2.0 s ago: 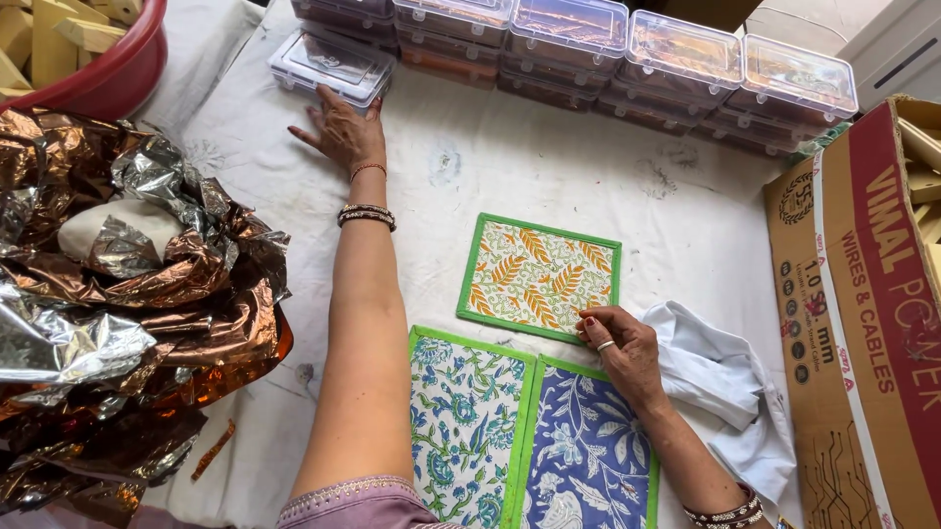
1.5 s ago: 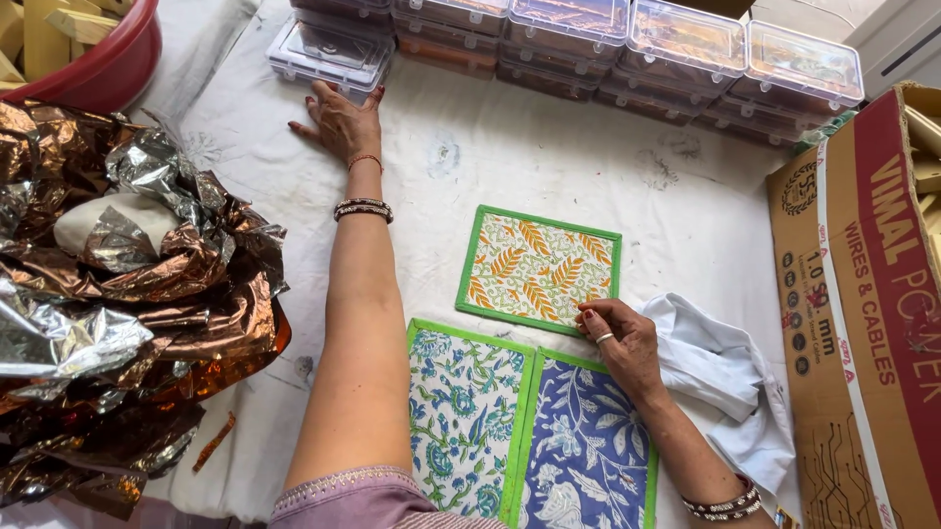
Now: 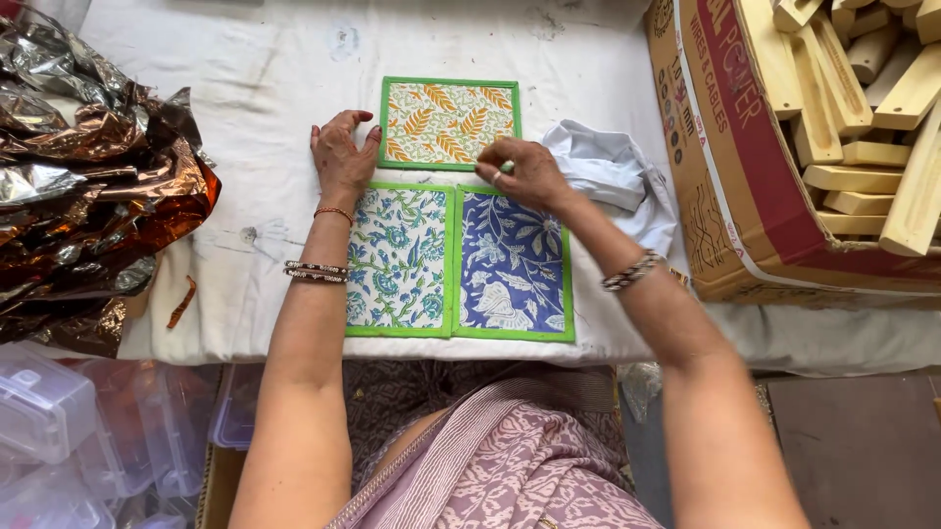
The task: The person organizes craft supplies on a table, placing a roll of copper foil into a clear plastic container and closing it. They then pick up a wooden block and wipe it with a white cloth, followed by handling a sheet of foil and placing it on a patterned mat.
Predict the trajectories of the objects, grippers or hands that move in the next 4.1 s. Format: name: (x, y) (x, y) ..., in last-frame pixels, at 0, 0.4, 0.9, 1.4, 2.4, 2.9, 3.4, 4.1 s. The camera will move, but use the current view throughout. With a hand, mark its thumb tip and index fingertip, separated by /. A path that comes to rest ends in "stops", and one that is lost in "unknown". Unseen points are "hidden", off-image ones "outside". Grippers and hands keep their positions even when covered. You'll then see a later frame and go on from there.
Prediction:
bunch of grooved wooden blocks: hidden hidden hidden hidden (462, 157) (461, 153) (460, 150) (485, 147)
white wiping cloth: (610, 176) (610, 176) (610, 176) (610, 176) (593, 183) (445, 153) (514, 141) (546, 129)
left hand: (381, 131)/(371, 121) (405, 141)/(399, 132) (413, 155)/(406, 142) (408, 154)/(401, 141) (428, 171)/(425, 149) (443, 183)/(436, 168) (442, 181)/(433, 167) (474, 178)/(446, 122)
right hand: (481, 169)/(484, 163) (780, 107)/(781, 65) unknown

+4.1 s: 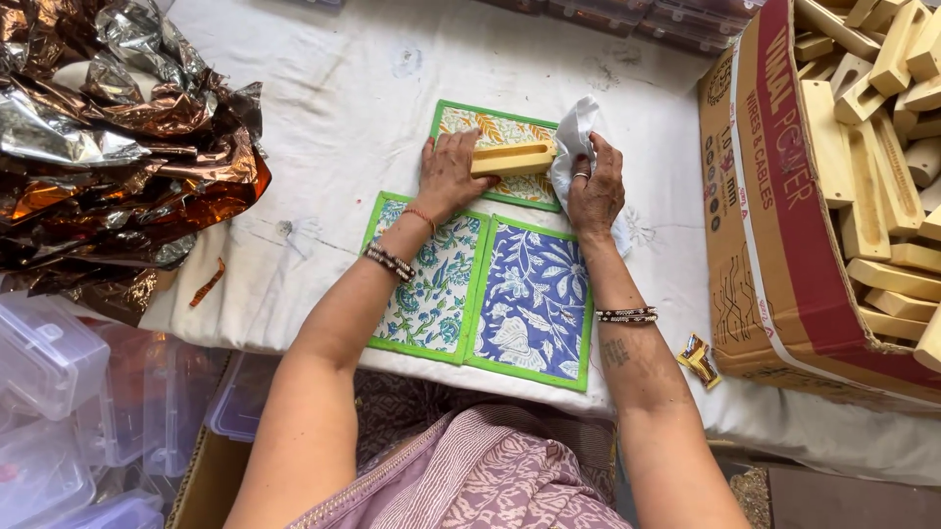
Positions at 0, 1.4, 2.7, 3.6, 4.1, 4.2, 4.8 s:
bunch of grooved wooden blocks: (512, 159) (518, 140) (489, 124) (510, 176) (484, 177) (500, 175) (564, 143)
white wiping cloth: (575, 147) (604, 144) (518, 144) (570, 153) (500, 166) (537, 163) (554, 169)
left hand: (498, 188)/(475, 131) (508, 179)/(490, 156) (487, 145)/(478, 124) (495, 195)/(489, 166) (493, 196)/(483, 161) (493, 196)/(486, 164) (525, 191)/(515, 170)
right hand: (584, 157)/(593, 133) (602, 158)/(596, 150) (517, 174)/(539, 146) (573, 158)/(582, 163) (508, 187)/(516, 158) (546, 175)/(550, 158) (538, 170)/(543, 153)

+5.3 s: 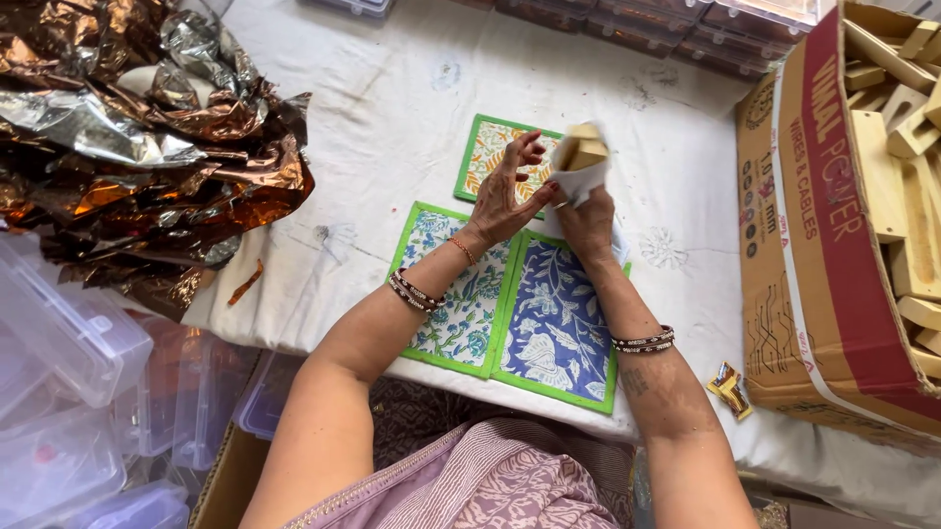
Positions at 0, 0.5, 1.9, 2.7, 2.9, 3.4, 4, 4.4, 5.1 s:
bunch of grooved wooden blocks: (584, 150) (512, 152) (556, 190) (562, 188) (555, 138) (606, 157) (530, 160) (534, 172) (551, 190)
white wiping cloth: (581, 173) (560, 171) (617, 152) (630, 163) (633, 168) (592, 182) (566, 173) (583, 168) (534, 176)
left hand: (556, 188)/(540, 136) (512, 151)/(489, 121) (534, 209)/(529, 134) (544, 203)/(541, 142) (525, 164)/(517, 137) (563, 209)/(559, 156) (547, 172)/(518, 133) (528, 165)/(514, 152) (542, 214)/(539, 190)
right hand: (553, 186)/(576, 170) (539, 197)/(566, 170) (609, 174)/(623, 164) (626, 174)/(630, 179) (646, 166)/(630, 164) (565, 186)/(577, 175) (554, 206)/(576, 173) (566, 200)/(587, 170) (521, 206)/(557, 169)

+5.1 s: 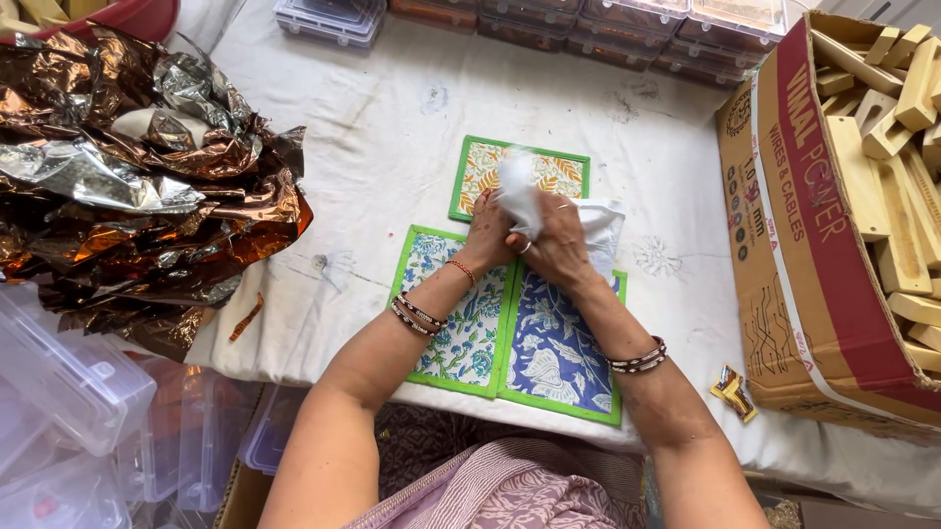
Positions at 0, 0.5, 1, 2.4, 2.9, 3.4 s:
white wiping cloth: (523, 194) (590, 179) (660, 205) stops
left hand: (534, 230)/(530, 206) (539, 236)/(528, 205) (522, 216)/(512, 192) (521, 213)/(520, 182) (515, 214)/(514, 182) (524, 198)/(525, 170)
right hand: (513, 224)/(545, 185) (583, 192)/(595, 202) (549, 198)/(579, 163) (537, 216)/(547, 184) stops

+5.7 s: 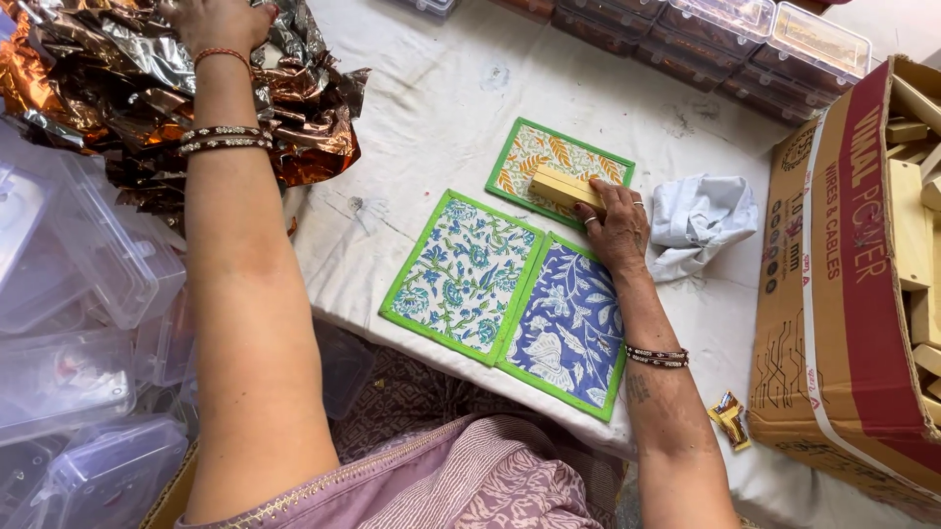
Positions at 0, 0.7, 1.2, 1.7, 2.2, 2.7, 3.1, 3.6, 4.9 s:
bunch of grooved wooden blocks: (566, 190) (565, 189) (563, 187) (564, 187) (561, 186) (562, 182) (580, 186) hidden (662, 180)
copper and silver foil sheet: hidden hidden (291, 32) (207, 24) (165, 37) (404, 114) (546, 160) (581, 183) (628, 168)
right hand: (576, 208)/(594, 181) (573, 207)/(591, 181) (574, 205)/(590, 179) (574, 206)/(590, 179) (573, 203)/(588, 176) (575, 201)/(590, 174) (580, 205)/(593, 178) (593, 205)/(598, 191) (637, 179)/(673, 172)

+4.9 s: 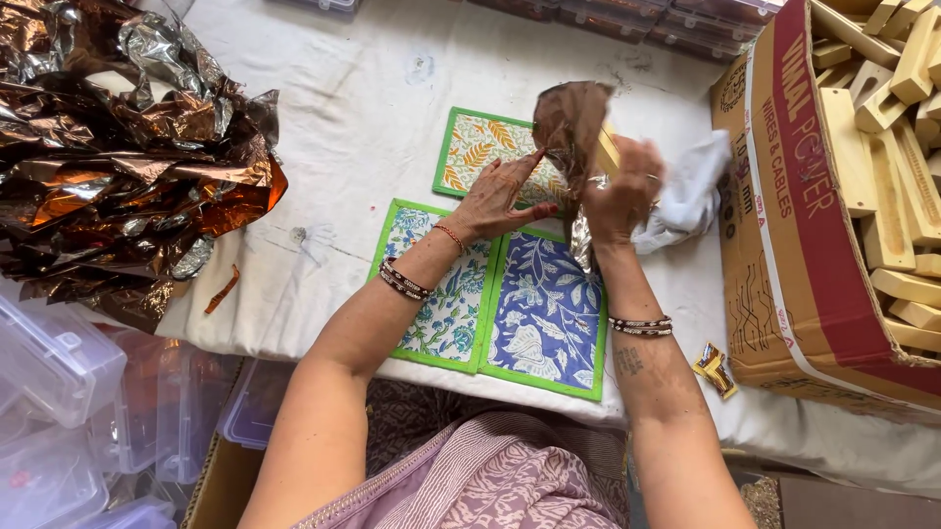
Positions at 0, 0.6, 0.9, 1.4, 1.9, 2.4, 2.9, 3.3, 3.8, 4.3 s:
bunch of grooved wooden blocks: (607, 151) (624, 167) (624, 167) (612, 151) (591, 125) (590, 149) (507, 175) (513, 177) (519, 177) (508, 171)
copper and silver foil sheet: (570, 147) (525, 168) (547, 139) (538, 144) (531, 144) (535, 140) (533, 126) stops
left hand: (557, 216)/(541, 144) (511, 155)/(519, 133) (483, 127)/(465, 94) (533, 193)/(530, 175) (536, 207)/(532, 180) (521, 190)/(519, 185) (493, 135)/(489, 120) (504, 200)/(508, 190) (506, 188)/(503, 180) (491, 181)/(500, 162)
right hand: (582, 155)/(616, 142) (560, 171)/(578, 140) (584, 166)/(595, 152) (604, 163)/(622, 145) (590, 156)/(609, 137) (590, 175)/(604, 152) (521, 195)/(521, 169) (533, 189)/(527, 168) (515, 197)/(527, 168) (532, 188)/(528, 166)

